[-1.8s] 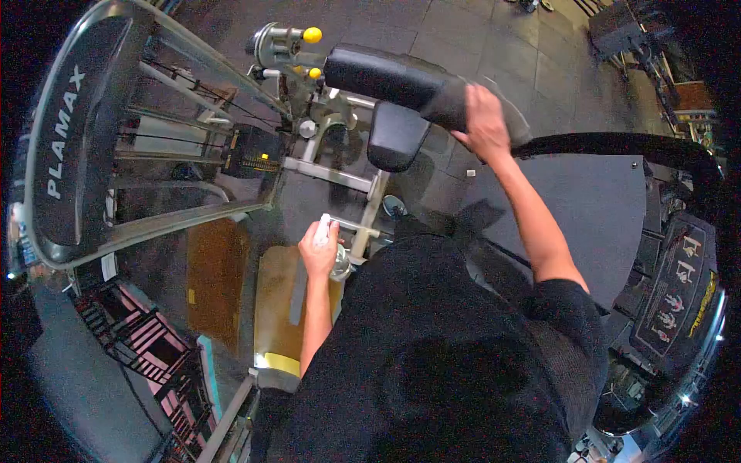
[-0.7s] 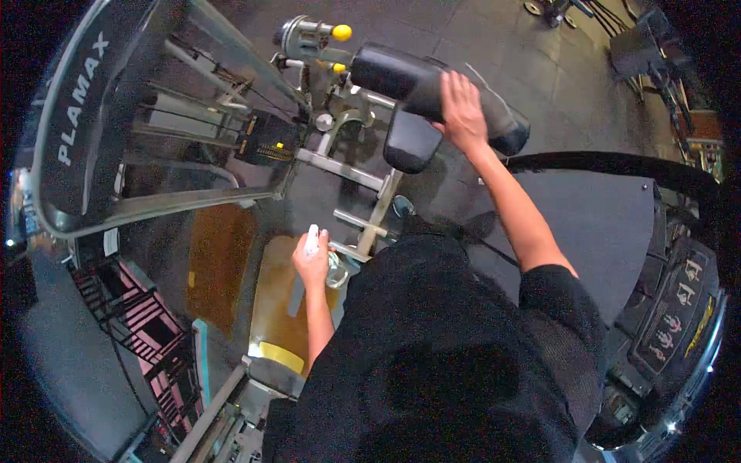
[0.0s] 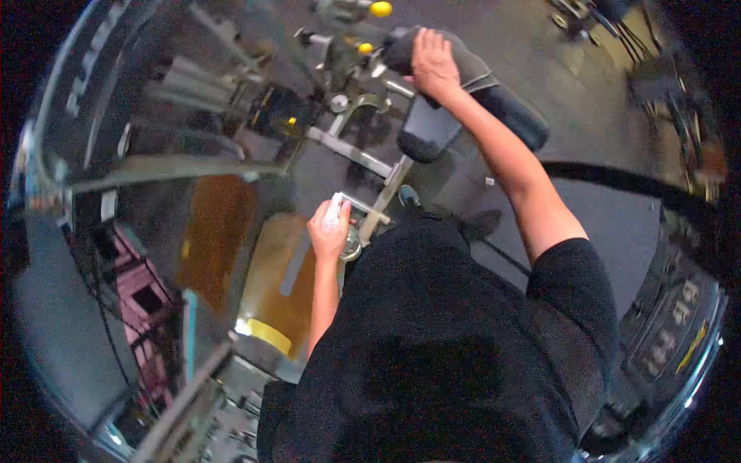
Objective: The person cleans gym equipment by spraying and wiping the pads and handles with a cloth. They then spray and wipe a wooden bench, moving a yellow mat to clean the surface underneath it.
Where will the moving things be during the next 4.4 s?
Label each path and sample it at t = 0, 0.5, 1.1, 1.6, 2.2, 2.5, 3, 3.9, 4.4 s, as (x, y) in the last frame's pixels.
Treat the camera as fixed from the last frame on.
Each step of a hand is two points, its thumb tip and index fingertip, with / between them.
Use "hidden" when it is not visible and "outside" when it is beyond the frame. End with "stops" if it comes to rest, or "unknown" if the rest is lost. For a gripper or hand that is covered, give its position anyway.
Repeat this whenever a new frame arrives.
clear spray bottle with white trigger: (343, 229) (343, 247) (350, 223) (334, 242) (356, 217) (353, 226) (338, 250) (336, 233) (343, 222)
dark grey cleaning cloth: (446, 63) (471, 66) (517, 118) (400, 63) (535, 136) (512, 125) (402, 46) (493, 99) (410, 54)
left hand: (347, 202)/(345, 204) (343, 218)/(342, 221) (356, 197)/(354, 199) (336, 217)/(334, 217) (365, 193)/(362, 194) (362, 200)/(359, 200) (336, 221)/(335, 222) (339, 205)/(337, 208) (347, 193)/(343, 193)
right hand: (409, 74)/(425, 30) (450, 62)/(467, 54) (490, 128)/(513, 85) (374, 60)/(398, 28) (522, 133)/(536, 121) (487, 121)/(500, 94) (360, 69)/(375, 42) (462, 105)/(473, 71) (395, 64)/(421, 47)

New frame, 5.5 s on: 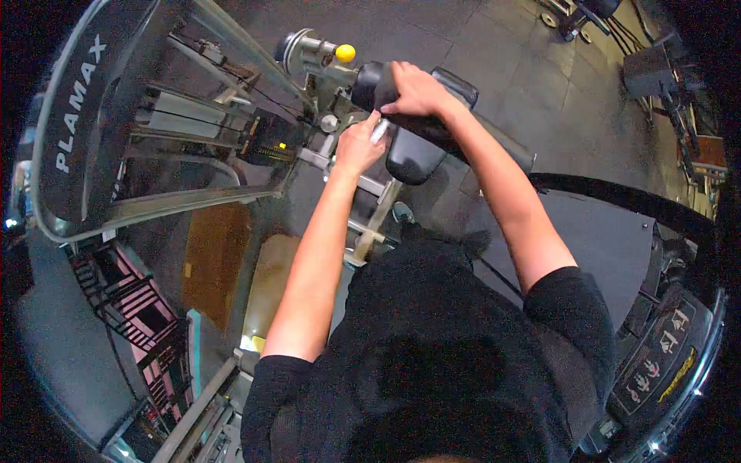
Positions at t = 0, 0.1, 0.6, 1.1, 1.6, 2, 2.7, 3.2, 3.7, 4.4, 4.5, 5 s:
clear spray bottle with white trigger: (377, 133) (379, 136) (373, 164) (387, 162) (358, 241) (355, 272) (352, 312) (390, 214) (399, 177) (392, 195) (390, 201) (379, 227)
dark grey cleaning cloth: (396, 95) (389, 94) (514, 169) (362, 82) (494, 152) (549, 210) (443, 258) (480, 210) (466, 193) (419, 166) (418, 160) (419, 141)
left hand: (384, 138)/(380, 102) (384, 141)/(379, 111) (385, 160)/(373, 128) (396, 158)/(383, 124) (366, 225)/(350, 206) (363, 254)/(357, 249) (358, 296)/(355, 294) (400, 210)/(391, 213) (406, 179)/(399, 177) (399, 187)/(392, 188) (396, 193)/(390, 194) (383, 213)/(381, 214)
right hand: (386, 109)/(396, 69) (383, 107)/(379, 67) (496, 160)/(521, 131) (342, 91)/(372, 52) (472, 141)/(494, 118) (590, 224)/(576, 195) (471, 252)/(453, 240) (503, 219)/(495, 206) (485, 204)/(479, 188) (400, 174)/(408, 155) (399, 166)/(408, 146) (404, 147)/(411, 135)

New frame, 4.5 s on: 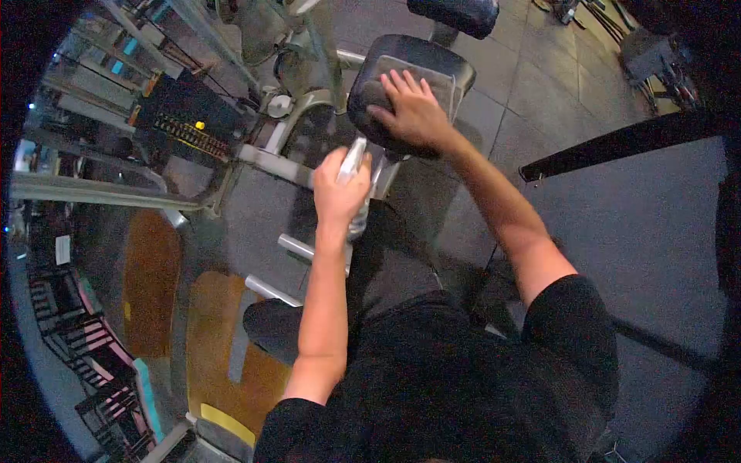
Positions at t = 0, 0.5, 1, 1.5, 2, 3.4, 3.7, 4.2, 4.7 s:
clear spray bottle with white trigger: (355, 179) (332, 242) (320, 259) (313, 274) (319, 276) (318, 278) (318, 278) (317, 275) (310, 293)
dark grey cleaning cloth: (411, 97) (407, 66) (385, 53) (430, 34) (442, 80) (422, 71) (400, 41) (389, 62) (382, 83)
left hand: (368, 158)/(355, 165) (340, 207)/(336, 213) (319, 228)/(315, 231) (310, 242)/(309, 247) (314, 244)/(311, 244) (312, 243)/(312, 248) (310, 243)/(310, 248) (311, 243)/(312, 248) (301, 262)/(298, 263)
right hand: (372, 111)/(387, 74) (379, 76)/(392, 60) (379, 55)/(387, 51) outside (453, 61)/(471, 63) (398, 94)/(381, 72) (389, 39)/(393, 29) (375, 77)/(364, 58) (369, 126)/(349, 98)

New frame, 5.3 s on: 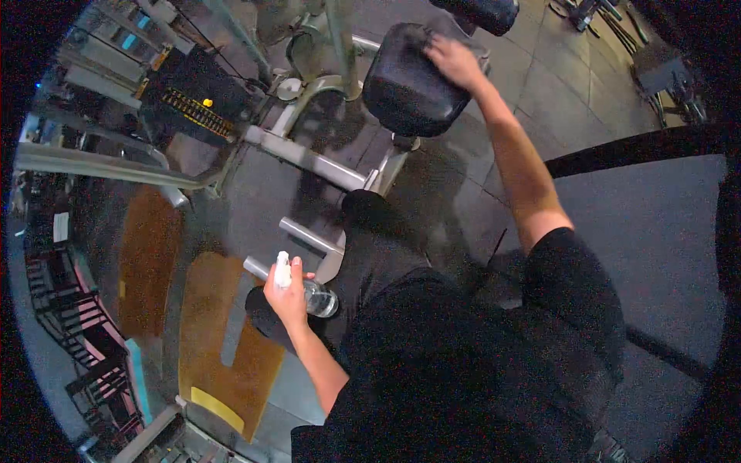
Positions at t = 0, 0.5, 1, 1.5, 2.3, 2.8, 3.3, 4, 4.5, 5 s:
clear spray bottle with white trigger: (309, 292) (310, 282) (316, 279) (311, 288) (301, 292) (305, 276) (366, 142) stops
dark grey cleaning cloth: (454, 43) (479, 47) (448, 63) (386, 82) (379, 57) (434, 21) (460, 36) (467, 101) (472, 66) (437, 35)
left hand: (297, 260)/(295, 262) (300, 248)/(298, 251) (307, 245)/(305, 249) (300, 258)/(298, 258) (287, 263)/(288, 266) (294, 248)/(289, 247) (384, 119)/(361, 102) (395, 106)/(358, 82) (400, 106)/(362, 89) (400, 108)/(364, 87)
right hand: (428, 52)/(426, 41) (483, 49)/(484, 42) (444, 83)/(435, 63) (376, 120)/(358, 104) (365, 86)/(365, 80) (430, 23)/(437, 27) (474, 38)/(479, 47) (463, 101)/(464, 98) (473, 74)/(479, 70) (443, 29)/(446, 32)

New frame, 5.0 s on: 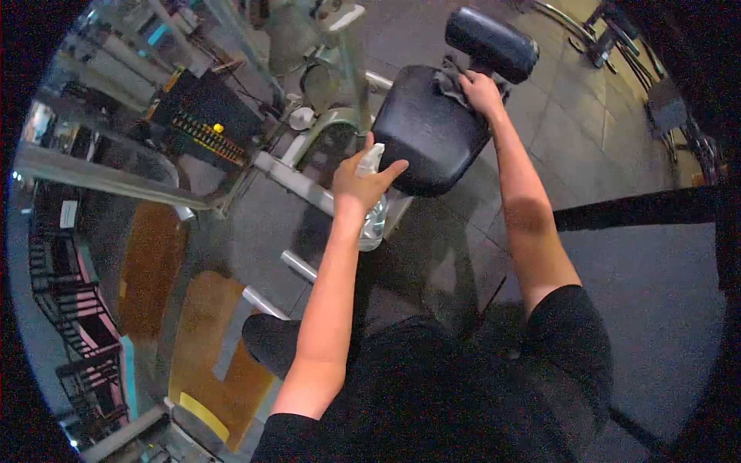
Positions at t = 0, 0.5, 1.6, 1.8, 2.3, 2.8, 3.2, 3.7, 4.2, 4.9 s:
clear spray bottle with white trigger: (372, 201) (369, 191) (255, 359) (279, 362) (279, 373) (302, 375) (287, 365) (267, 372) (260, 416) (246, 406)
dark grey cleaning cloth: (453, 81) (429, 119) (472, 293) (445, 351) (426, 367) (449, 382) (447, 391) (383, 359) (374, 341) (318, 329)
left hand: (404, 168)/(371, 139) (393, 194)/(360, 167) (263, 350)/(260, 345) (294, 358)/(290, 355) (299, 372)/(295, 363) (321, 369)/(316, 359) (300, 355)/(296, 347) (279, 380)/(276, 368) (270, 414)/(268, 412) (258, 402)/(255, 401)
right hand: (459, 75)/(462, 77) (409, 153)/(412, 132) (472, 302)/(485, 280) (484, 366)/(489, 344) (448, 383)/(450, 368) (463, 397)/(464, 382) (463, 405)/(463, 390) (379, 372)/(380, 362) (380, 349)/(377, 337) (328, 337)/(322, 327)

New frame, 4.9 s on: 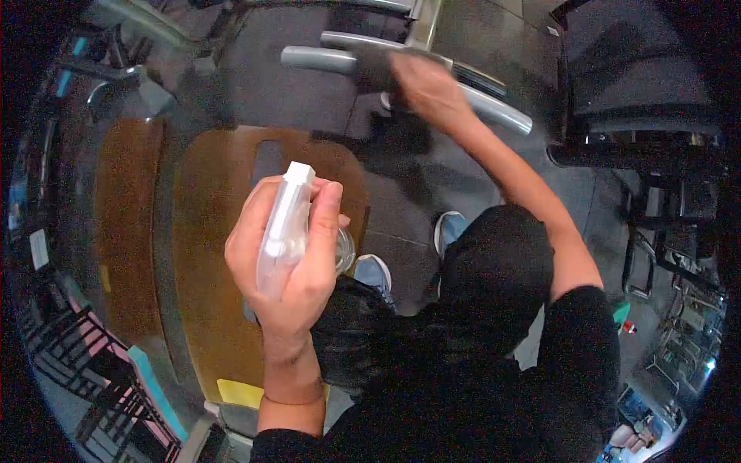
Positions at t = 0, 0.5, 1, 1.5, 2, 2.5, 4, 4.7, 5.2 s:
clear spray bottle with white trigger: (295, 231) (295, 220) (276, 239) (297, 258) (304, 219) (273, 272) (280, 257) (267, 241) (255, 239)
dark grey cleaning cloth: (388, 72) (444, 86) (310, 68) (478, 101) (360, 61) (322, 73) (325, 58) (367, 82) (354, 69)
left hand: (332, 191)/(323, 192) (344, 187)/(332, 184) (322, 200)/(312, 198) (325, 218)/(319, 214) (330, 186)/(325, 184) (293, 241)/(285, 240) (302, 223)/(295, 221) (298, 210)/(293, 206) (292, 211)/(283, 213)
right hand: (407, 83)/(396, 55) (460, 102)/(453, 74) (288, 79)/(302, 58) (493, 116)/(487, 88) (360, 64)/(359, 52) (307, 89)/(315, 69) (337, 62)/(339, 47) (346, 83)/(351, 75) (360, 88)/(368, 70)

